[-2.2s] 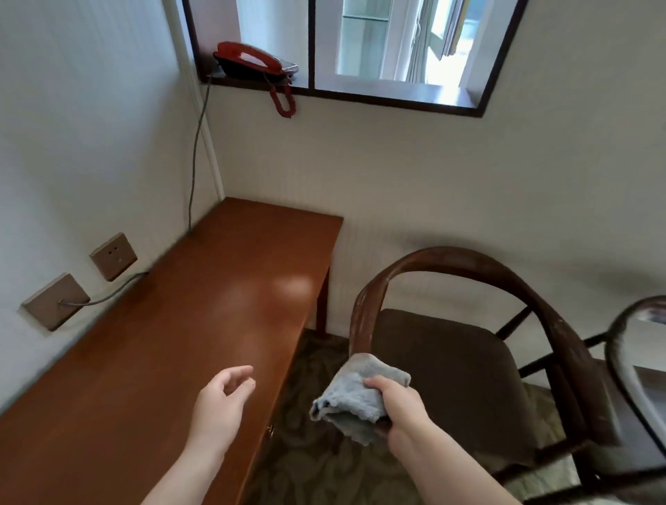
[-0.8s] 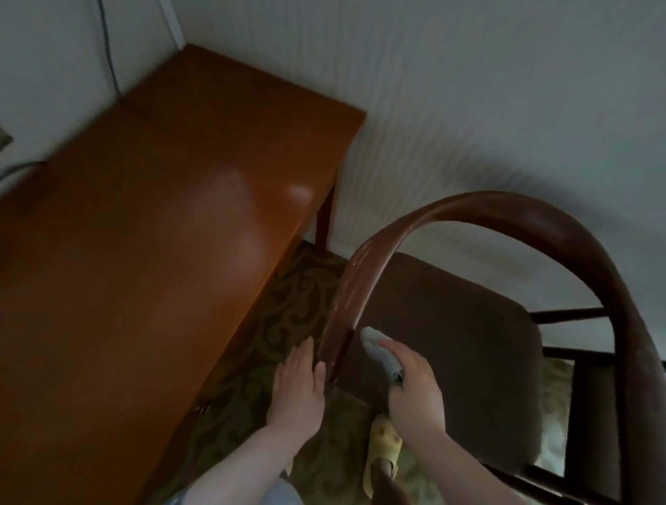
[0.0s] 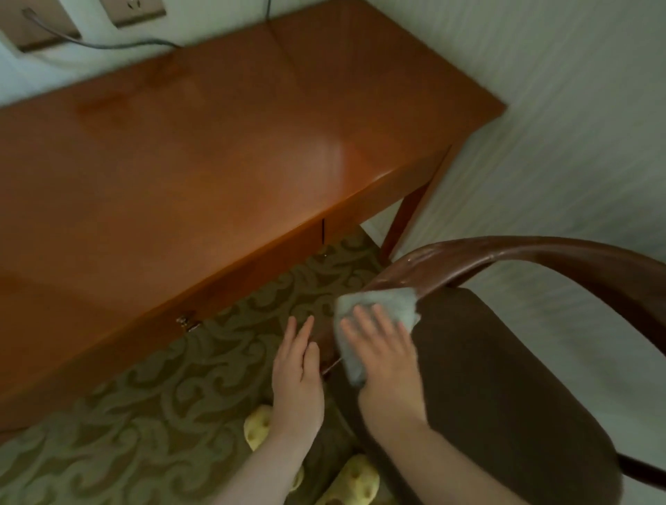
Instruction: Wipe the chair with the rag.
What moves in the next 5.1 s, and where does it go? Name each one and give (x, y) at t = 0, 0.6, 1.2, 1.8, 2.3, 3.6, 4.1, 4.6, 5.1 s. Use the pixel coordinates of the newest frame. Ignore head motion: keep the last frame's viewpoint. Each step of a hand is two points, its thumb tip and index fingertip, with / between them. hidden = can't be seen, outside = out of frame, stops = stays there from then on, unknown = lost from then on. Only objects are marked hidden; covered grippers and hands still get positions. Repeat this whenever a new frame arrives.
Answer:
gray rag: (373, 325) (361, 313) (446, 262) (504, 245) (506, 245) (458, 261) (479, 250) (516, 247) (621, 262)
left hand: (309, 339)/(313, 315) (298, 316)/(297, 304) (349, 302)/(335, 288) (383, 282)/(371, 254) (382, 284)/(373, 259) (379, 285)/(371, 270) (380, 286)/(371, 268) (416, 284)/(428, 246) (461, 260)/(457, 238)
right hand: (355, 382)/(336, 319) (356, 371)/(325, 317) (441, 301)/(420, 242) (485, 290)/(479, 225) (472, 278)/(478, 223) (454, 306)/(433, 253) (462, 294)/(450, 237) (504, 291)/(497, 230) (577, 294)/(602, 237)

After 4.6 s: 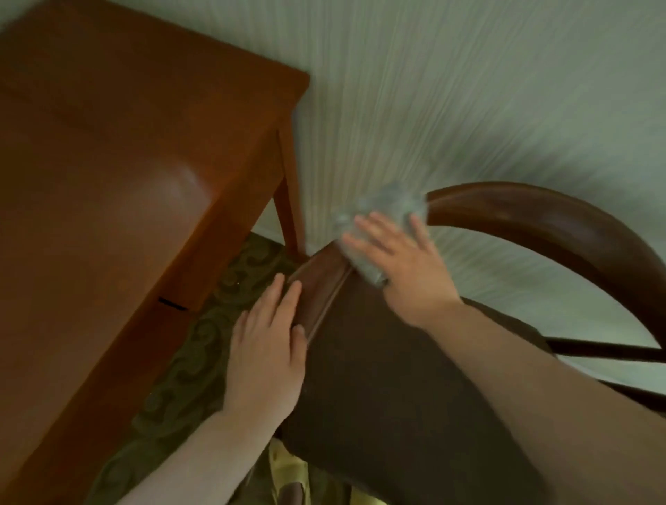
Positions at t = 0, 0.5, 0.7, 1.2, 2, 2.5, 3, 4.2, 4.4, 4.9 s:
gray rag: (381, 227) (474, 200) (446, 203) (407, 205) (380, 234) (392, 308) (412, 336) (353, 319) (353, 320) (451, 304)
left hand: (300, 322)/(293, 274) (335, 269)/(324, 241) (335, 272)/(322, 245) (341, 274)/(332, 239) (310, 315)/(301, 273) (305, 341)/(297, 296) (335, 429)/(291, 415) (348, 409)/(306, 388) (337, 385)/(299, 367) (368, 354)/(330, 331)
right hand: (392, 274)/(354, 221) (453, 245)/(448, 183) (408, 235)/(416, 176) (366, 235)/(360, 190) (358, 282)/(349, 225) (392, 345)/(376, 299) (415, 357)/(402, 322) (362, 331)/(365, 302) (352, 351)/(334, 313) (427, 309)/(439, 293)

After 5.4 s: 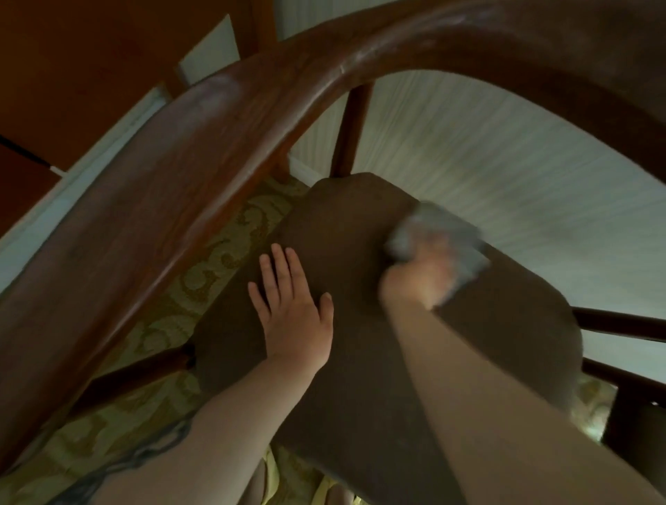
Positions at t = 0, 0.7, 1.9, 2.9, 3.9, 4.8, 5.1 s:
gray rag: (439, 242) (365, 390) outside outside outside outside outside
left hand: (324, 286)/(282, 243) (343, 359)/(333, 306) (416, 404)/(416, 354) outside outside outside outside
right hand: (412, 263)/(433, 225) (357, 443)/(329, 379) outside/(609, 495) outside outside outside outside

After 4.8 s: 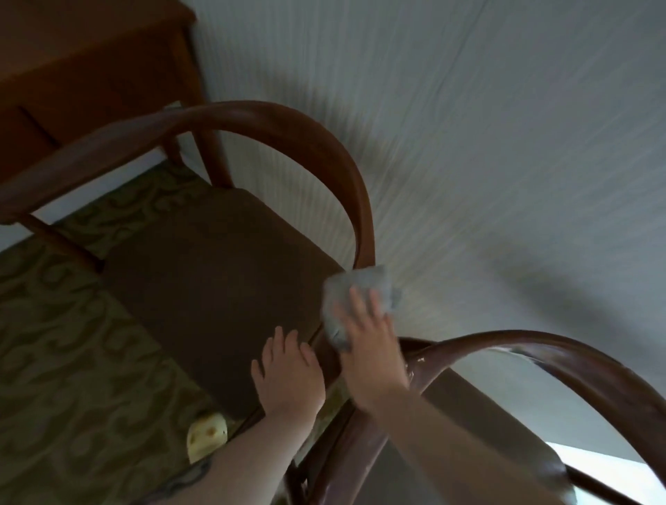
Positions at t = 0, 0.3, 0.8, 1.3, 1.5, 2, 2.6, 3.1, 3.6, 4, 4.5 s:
gray rag: (358, 299) (373, 268) (350, 299) (359, 220) (362, 227) (359, 209) (344, 291) (329, 348) (284, 405) (318, 355) (314, 371)
left hand: (303, 347)/(291, 326) (301, 335)/(299, 325) (303, 336)/(301, 329) (304, 332)/(303, 326) (305, 332)/(305, 327) (305, 332)/(305, 328) (310, 335)/(306, 333) (284, 355)/(294, 338) (276, 348)/(298, 363) (285, 366)/(305, 371) (270, 384)/(287, 390)
right hand: (343, 338)/(328, 298) (369, 298)/(361, 260) (345, 333)/(328, 293) (347, 249)/(341, 215) (349, 255)/(351, 222) (349, 234)/(347, 206) (323, 322)/(317, 296) (304, 381)/(312, 338) (239, 430)/(266, 377) (292, 381)/(302, 339) (283, 403)/(297, 355)

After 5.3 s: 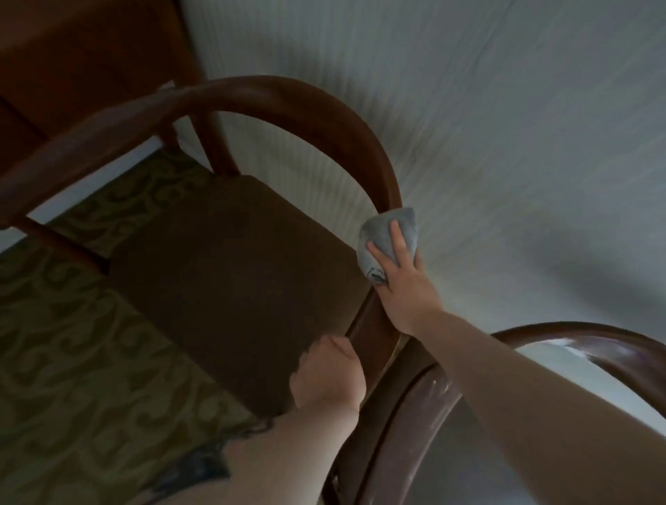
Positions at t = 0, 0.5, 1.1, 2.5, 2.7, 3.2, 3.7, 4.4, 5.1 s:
gray rag: (387, 242) (378, 327) (352, 364) (369, 333) (377, 315) (385, 195) (384, 194) (390, 248) (311, 301)
left hand: (326, 333)/(335, 347) (351, 345)/(345, 352) (321, 408)/(330, 353) (327, 346)/(347, 349) (322, 343)/(334, 350) (317, 347)/(332, 358) (316, 346)/(333, 359) (317, 343)/(326, 351) (219, 308)/(222, 282)
right hand: (374, 276)/(369, 236) (366, 361)/(359, 316) (320, 386)/(339, 344) (344, 353)/(361, 310) (352, 341)/(368, 298) (377, 229)/(374, 184) (378, 230)/(383, 179) (373, 283)/(373, 246) (282, 308)/(310, 299)

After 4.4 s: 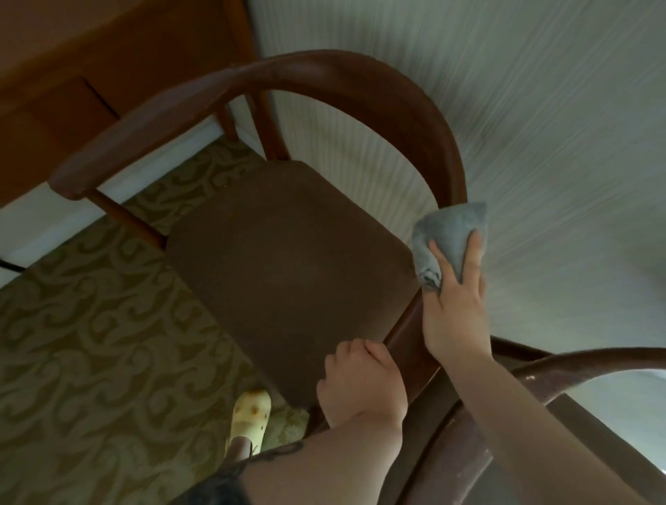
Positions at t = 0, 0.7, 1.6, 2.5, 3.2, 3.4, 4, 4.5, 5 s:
gray rag: (450, 239) (354, 293) (308, 346) (310, 289) (278, 203) (233, 235) (205, 268) (200, 234) (274, 169)
left hand: (358, 337)/(367, 347) (262, 291)/(266, 265) (232, 282)/(243, 257) (222, 264)/(227, 236) (199, 227)/(185, 206) (203, 223)/(189, 204) (184, 198)/(172, 196) (184, 210)/(174, 206) (231, 194)/(223, 177)
right hand: (427, 277)/(430, 235) (323, 296)/(352, 291) (281, 362)/(302, 332) (293, 308)/(304, 277) (254, 221)/(266, 192) (233, 264)/(220, 230) (215, 293)/(188, 267) (187, 269)/(177, 239) (258, 183)/(265, 161)

